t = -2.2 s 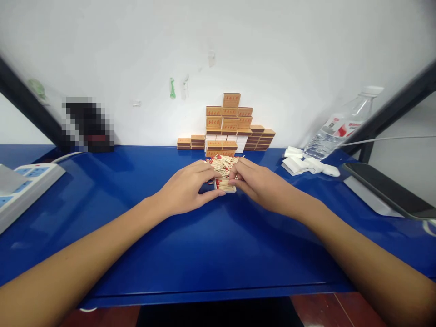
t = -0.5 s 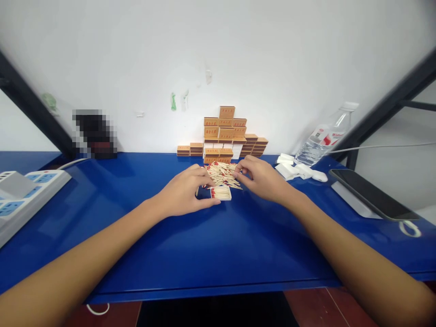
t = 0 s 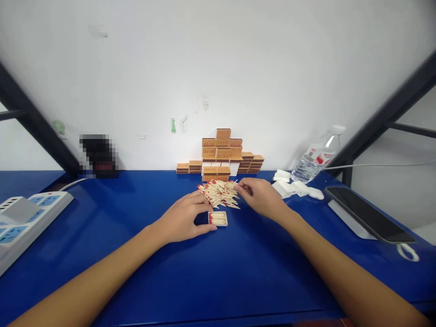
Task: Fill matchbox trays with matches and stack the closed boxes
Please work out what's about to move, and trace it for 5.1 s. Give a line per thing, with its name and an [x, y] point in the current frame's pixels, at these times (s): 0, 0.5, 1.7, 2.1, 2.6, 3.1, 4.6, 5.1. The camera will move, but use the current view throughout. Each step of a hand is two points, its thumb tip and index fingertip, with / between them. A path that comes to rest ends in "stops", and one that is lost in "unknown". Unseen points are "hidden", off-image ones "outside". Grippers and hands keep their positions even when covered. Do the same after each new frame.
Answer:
white matchbox tray: [218, 218] [220, 222] [224, 210] [232, 197] [231, 193] [228, 192] hidden hidden
orange matchbox sleeve: [247, 154] [249, 154] [209, 194] [211, 196] [212, 193] [213, 193] [183, 162] [185, 163]
left hand: [219, 227]/[217, 213] [221, 233]/[218, 219] [207, 202]/[209, 190] [207, 203]/[212, 188] [207, 202]/[212, 187] [208, 202]/[212, 190] [182, 167]/[177, 165] [194, 188]/[195, 185]
right hand: [237, 186]/[243, 195] [256, 153]/[259, 160] [229, 220]/[229, 209] [236, 205]/[231, 191] [234, 201]/[231, 189] [228, 200]/[228, 189] [246, 180]/[244, 183] [285, 186]/[288, 190]

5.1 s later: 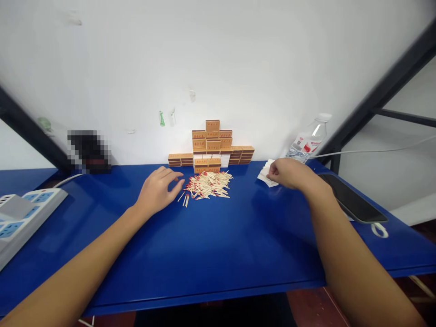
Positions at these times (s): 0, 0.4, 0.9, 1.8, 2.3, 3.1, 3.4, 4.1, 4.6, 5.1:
white matchbox tray: [267, 174] [209, 213] [211, 216] [210, 215] [211, 215] [210, 210] [209, 211] [212, 213] stops
left hand: [183, 182]/[184, 179] [204, 213]/[202, 199] [206, 228]/[204, 211] [206, 223]/[202, 214] [206, 223]/[202, 213] [206, 217]/[201, 210] [206, 217]/[199, 211] [208, 220]/[204, 211] [208, 221]/[202, 213] [209, 222]/[203, 215]
right hand: [272, 176]/[274, 179] [219, 220]/[220, 222] [224, 199]/[229, 200] [215, 215]/[217, 217] [217, 199]/[220, 202] [220, 196]/[223, 199] [211, 210]/[215, 212] [213, 207]/[211, 210] [213, 212]/[213, 214] [209, 219]/[212, 222]

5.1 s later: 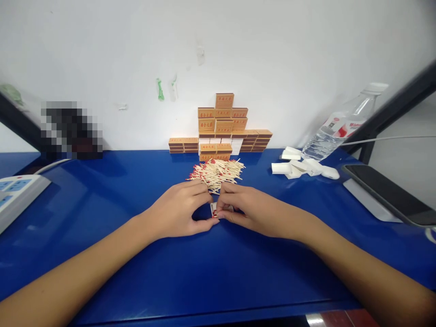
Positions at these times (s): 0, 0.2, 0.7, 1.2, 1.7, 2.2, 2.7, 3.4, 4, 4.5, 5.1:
small bunch of red-tipped matches: hidden hidden hidden hidden hidden hidden hidden hidden [233, 189] [218, 210] [218, 207]
left hand: [218, 218]/[210, 209] [219, 218]/[210, 210] [218, 219]/[212, 209] [218, 221]/[212, 210] [217, 223]/[212, 212] [216, 218]/[208, 209] [218, 221]/[211, 211] [217, 219]/[209, 209] [215, 217]/[207, 208] [215, 217]/[207, 208] [212, 210]/[210, 209]
right hand: [218, 214]/[222, 219] [219, 215]/[223, 218] [222, 219]/[220, 223] [230, 185]/[231, 188] [223, 191]/[225, 191] [224, 194]/[229, 198] [235, 184]/[241, 184] [234, 188]/[239, 189] [236, 188]/[246, 193] [229, 207]/[229, 211] [233, 206]/[238, 212]

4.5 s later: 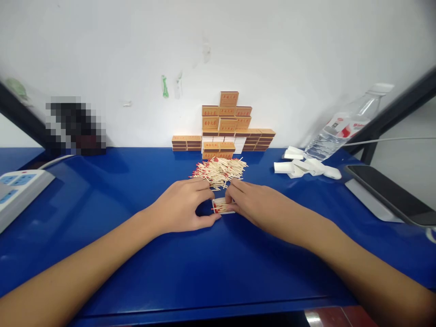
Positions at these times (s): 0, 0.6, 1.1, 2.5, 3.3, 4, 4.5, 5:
left hand: [219, 214]/[210, 206] [216, 208]/[214, 206] [215, 209]/[218, 212] [221, 212]/[218, 200] stops
right hand: [233, 205]/[232, 209] [236, 204]/[241, 210] [233, 201]/[239, 207] [234, 183]/[239, 188] [239, 181]/[245, 184] [227, 199]/[230, 203] [235, 203]/[240, 208] [230, 199]/[235, 204]

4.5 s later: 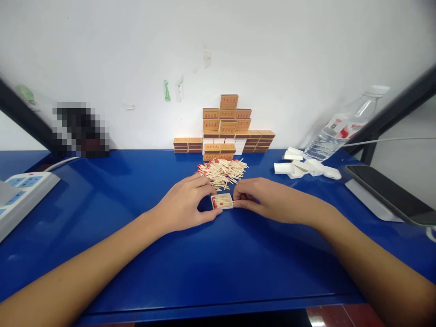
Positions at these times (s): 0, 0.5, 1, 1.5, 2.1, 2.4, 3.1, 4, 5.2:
white matchbox tray: [222, 202] [223, 202] [225, 204] [222, 202] [222, 202] [225, 207] [222, 204] [228, 214] [222, 202]
left hand: [222, 210]/[216, 199] [222, 209]/[216, 200] [222, 211]/[220, 201] [220, 211]/[217, 201] [220, 209]/[216, 201] [223, 215]/[219, 205] [221, 209]/[215, 202] [225, 223]/[222, 211] [221, 209]/[215, 202]
right hand: [236, 203]/[241, 208] [231, 199]/[237, 204] [233, 186]/[238, 189] [240, 185]/[243, 189] [231, 194]/[235, 197] [231, 186]/[238, 186] [224, 197]/[229, 203] [222, 190]/[226, 190] [230, 193]/[234, 198]

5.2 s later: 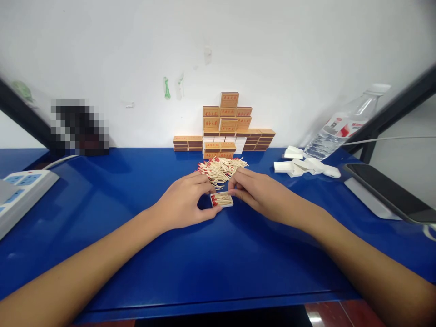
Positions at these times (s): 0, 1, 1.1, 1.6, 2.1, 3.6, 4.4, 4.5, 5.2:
white matchbox tray: [222, 200] [229, 213] [228, 214] [221, 200] [221, 200] [223, 203] [223, 204] [222, 202] [221, 198]
left hand: [221, 207]/[215, 200] [224, 223]/[221, 211] [225, 222]/[222, 211] [219, 208]/[214, 201] [221, 206]/[215, 200] [221, 210]/[216, 202] [221, 211]/[217, 202] [220, 209]/[215, 200] [220, 205]/[212, 199]
right hand: [230, 191]/[234, 196] [221, 188]/[218, 182] [218, 188]/[217, 182] [230, 180]/[233, 181] [222, 199]/[226, 202] [229, 180]/[227, 181] [226, 186]/[229, 188] [231, 184]/[235, 187] [225, 195]/[228, 198]

